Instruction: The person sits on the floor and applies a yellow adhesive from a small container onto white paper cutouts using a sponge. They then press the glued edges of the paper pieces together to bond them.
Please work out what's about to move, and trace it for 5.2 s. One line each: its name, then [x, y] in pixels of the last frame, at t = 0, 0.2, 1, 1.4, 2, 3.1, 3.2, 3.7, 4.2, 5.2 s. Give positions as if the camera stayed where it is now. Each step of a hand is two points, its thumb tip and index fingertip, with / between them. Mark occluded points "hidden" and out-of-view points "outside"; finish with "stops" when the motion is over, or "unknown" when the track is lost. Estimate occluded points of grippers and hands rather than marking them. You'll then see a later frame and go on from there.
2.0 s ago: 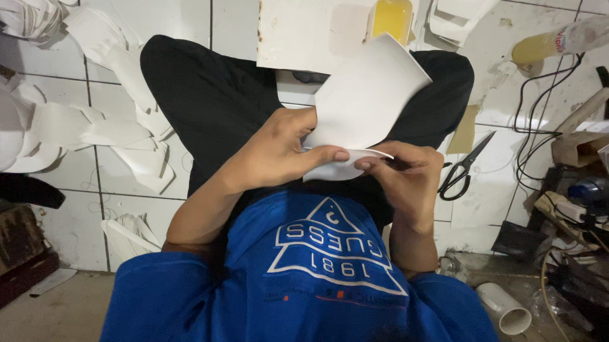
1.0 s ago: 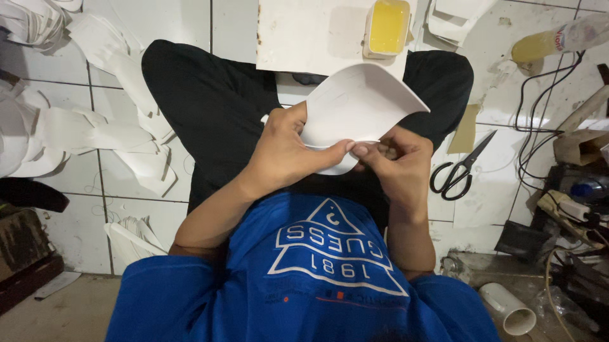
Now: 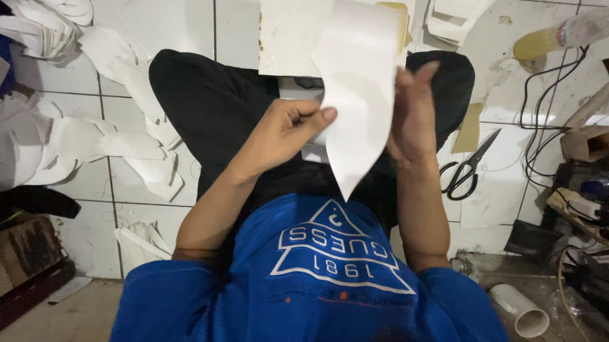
glued white paper cutout assembly: [356, 95] [341, 109] [349, 98] [350, 96] [346, 105] [355, 83] [361, 91] [375, 91] [373, 81] [334, 96]
left hand: [335, 117]/[301, 138] [327, 97]/[316, 129] [335, 107]/[309, 135] [343, 121]/[303, 127] [336, 103]/[326, 112] [336, 118]/[332, 121] [339, 126]/[337, 128] [337, 133]/[329, 131] [334, 131]/[322, 129] [329, 108]/[311, 119]
right hand: [434, 72]/[362, 67] [338, 119]/[349, 86] [349, 126]/[361, 74] [352, 118]/[375, 77] [362, 135]/[379, 83] [343, 146]/[350, 134] [338, 155]/[352, 124] [356, 127]/[356, 114] [381, 111]/[380, 107] [326, 118]/[342, 97]

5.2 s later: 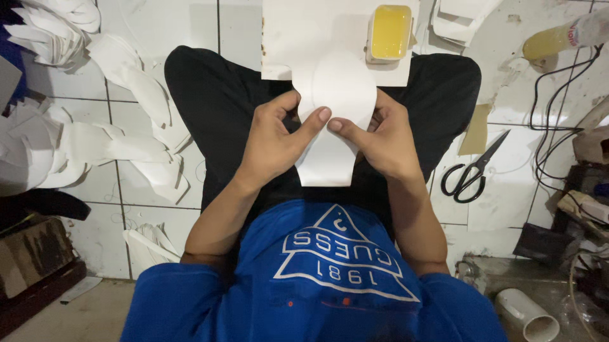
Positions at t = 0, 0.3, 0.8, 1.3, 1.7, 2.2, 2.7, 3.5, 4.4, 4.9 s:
glued white paper cutout assembly: [335, 105] [332, 106] [315, 113] [438, 19] outside outside stops
leaf-shaped white paper cutout: hidden hidden hidden hidden outside outside outside outside [361, 114] [450, 124]
long curved white paper cutout: hidden hidden hidden outside outside outside outside outside [327, 50] [317, 87]
left hand: [330, 118]/[312, 128] [330, 113]/[320, 119] [309, 93]/[301, 104] [266, 32]/[314, 59] [285, 12]/[289, 19] outside outside outside [336, 69]/outside [305, 105]/[327, 83]
right hand: [328, 127]/[343, 105] [332, 129]/[348, 103] [347, 136]/[352, 132] outside outside [483, 13]/[494, 8] [490, 9]/[495, 6] [528, 7]/[525, 16] [357, 132]/[365, 123] [437, 146]/[435, 137]

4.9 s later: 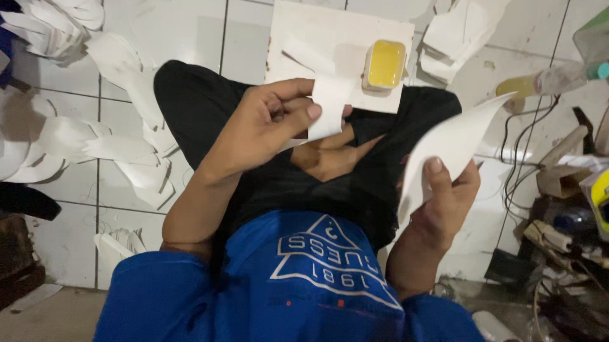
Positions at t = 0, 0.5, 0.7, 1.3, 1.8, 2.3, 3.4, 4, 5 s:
leaf-shaped white paper cutout: [445, 147] [392, 158] [393, 167] [389, 166] [387, 176] [380, 178] [348, 178] [348, 181] [337, 182]
long curved white paper cutout: [327, 103] [348, 129] [349, 138] [351, 139] [356, 138] [355, 134] [369, 116] [349, 104] [363, 125]
left hand: [323, 116]/[342, 98] [332, 162]/[354, 140] [335, 168]/[359, 146] [335, 166]/[358, 144] [339, 166]/[362, 140] [340, 163]/[362, 141] [340, 175]/[345, 148] [332, 133]/[340, 123] [336, 179]/[334, 159]
right hand: [433, 167]/[429, 159] [367, 170]/[384, 162] [366, 172]/[388, 181] [365, 171]/[384, 177] [364, 177]/[386, 182] [356, 171]/[379, 175] [348, 179]/[349, 175] [346, 186]/[347, 182] [364, 181]/[366, 190]

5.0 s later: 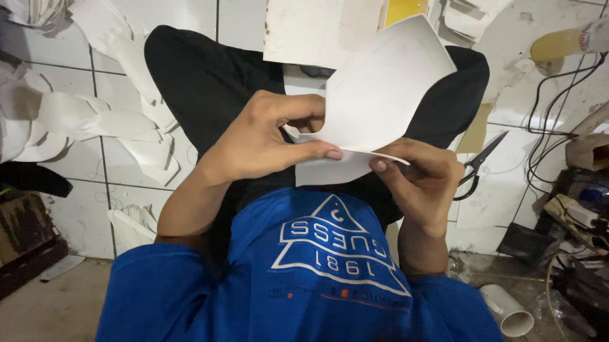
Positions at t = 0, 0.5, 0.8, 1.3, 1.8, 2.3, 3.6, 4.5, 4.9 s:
leaf-shaped white paper cutout: [344, 165] [346, 163] [347, 167] [346, 159] [364, 130] [379, 116] [390, 100] [399, 101] [398, 93]
long curved white paper cutout: [376, 95] [372, 113] [367, 107] [357, 110] [368, 62] [340, 115] [347, 117] [354, 122] [354, 114]
left hand: [343, 161]/[341, 138] [354, 159]/[342, 146] [366, 156]/[332, 153] [358, 154]/[347, 139] [354, 110]/[343, 118] [344, 106]/[332, 138] [363, 140]/[347, 127] [368, 101]/[327, 126] [381, 123]/[381, 120]
right hand: [376, 161]/[378, 171] [373, 157]/[376, 171] [375, 155]/[378, 174] [377, 140]/[384, 147] [345, 134]/[365, 105] [356, 118]/[362, 96] [379, 109]/[379, 92] [383, 125]/[406, 94] [385, 123]/[406, 90]

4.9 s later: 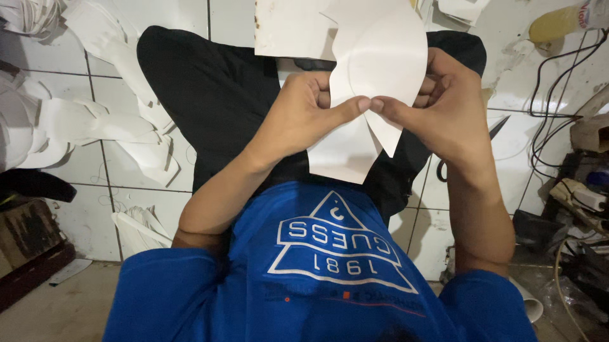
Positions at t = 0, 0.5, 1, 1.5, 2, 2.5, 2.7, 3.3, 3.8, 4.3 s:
leaf-shaped white paper cutout: [386, 76] [383, 71] [370, 69] [397, 72] [368, 118] [351, 120] [352, 128] [357, 121] [366, 134] [363, 75]
long curved white paper cutout: [343, 100] [344, 109] [334, 109] [361, 56] [383, 50] [376, 67] [389, 59] [402, 58] [381, 55] [327, 68]
left hand: [370, 107]/[371, 105] [364, 90]/[361, 95] [352, 70]/[351, 76] [367, 106]/[356, 103] [350, 126]/[345, 122] [338, 111]/[328, 105] [349, 128]/[341, 104] [340, 128]/[330, 118] [348, 139]/[337, 128] [336, 116]/[325, 97]
right hand: [375, 108]/[396, 73] [380, 118]/[407, 86] [371, 128]/[385, 125] [359, 112]/[370, 101] [371, 107]/[369, 85] [367, 99]/[346, 85] [368, 109]/[358, 91] [383, 103]/[381, 93] [427, 63]/[407, 75] [353, 86]/[363, 75]

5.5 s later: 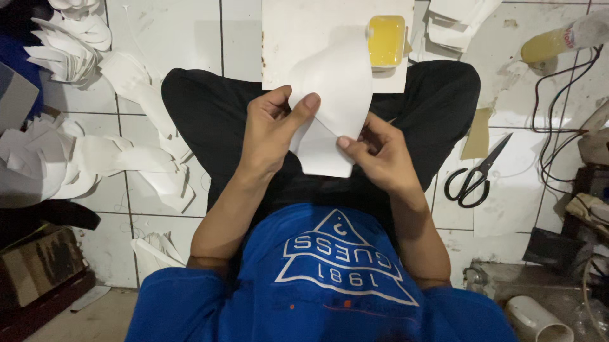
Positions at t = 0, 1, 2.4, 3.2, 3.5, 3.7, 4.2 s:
leaf-shaped white paper cutout: [338, 100] [363, 121] outside [460, 6] stops
long curved white paper cutout: [309, 119] [328, 103] outside outside stops
left hand: [310, 109]/[306, 115] [342, 133]/[330, 137] [223, 133]/[226, 126] [164, 161]/[153, 151] [137, 132]/[132, 136] [155, 99]/[139, 117] [169, 105]/[150, 110]
right hand: [340, 148]/[344, 136] [332, 158]/[338, 149] outside [445, 6]/[531, 2] outside/[557, 2] [477, 34]/[510, 30] [472, 37]/[492, 30]

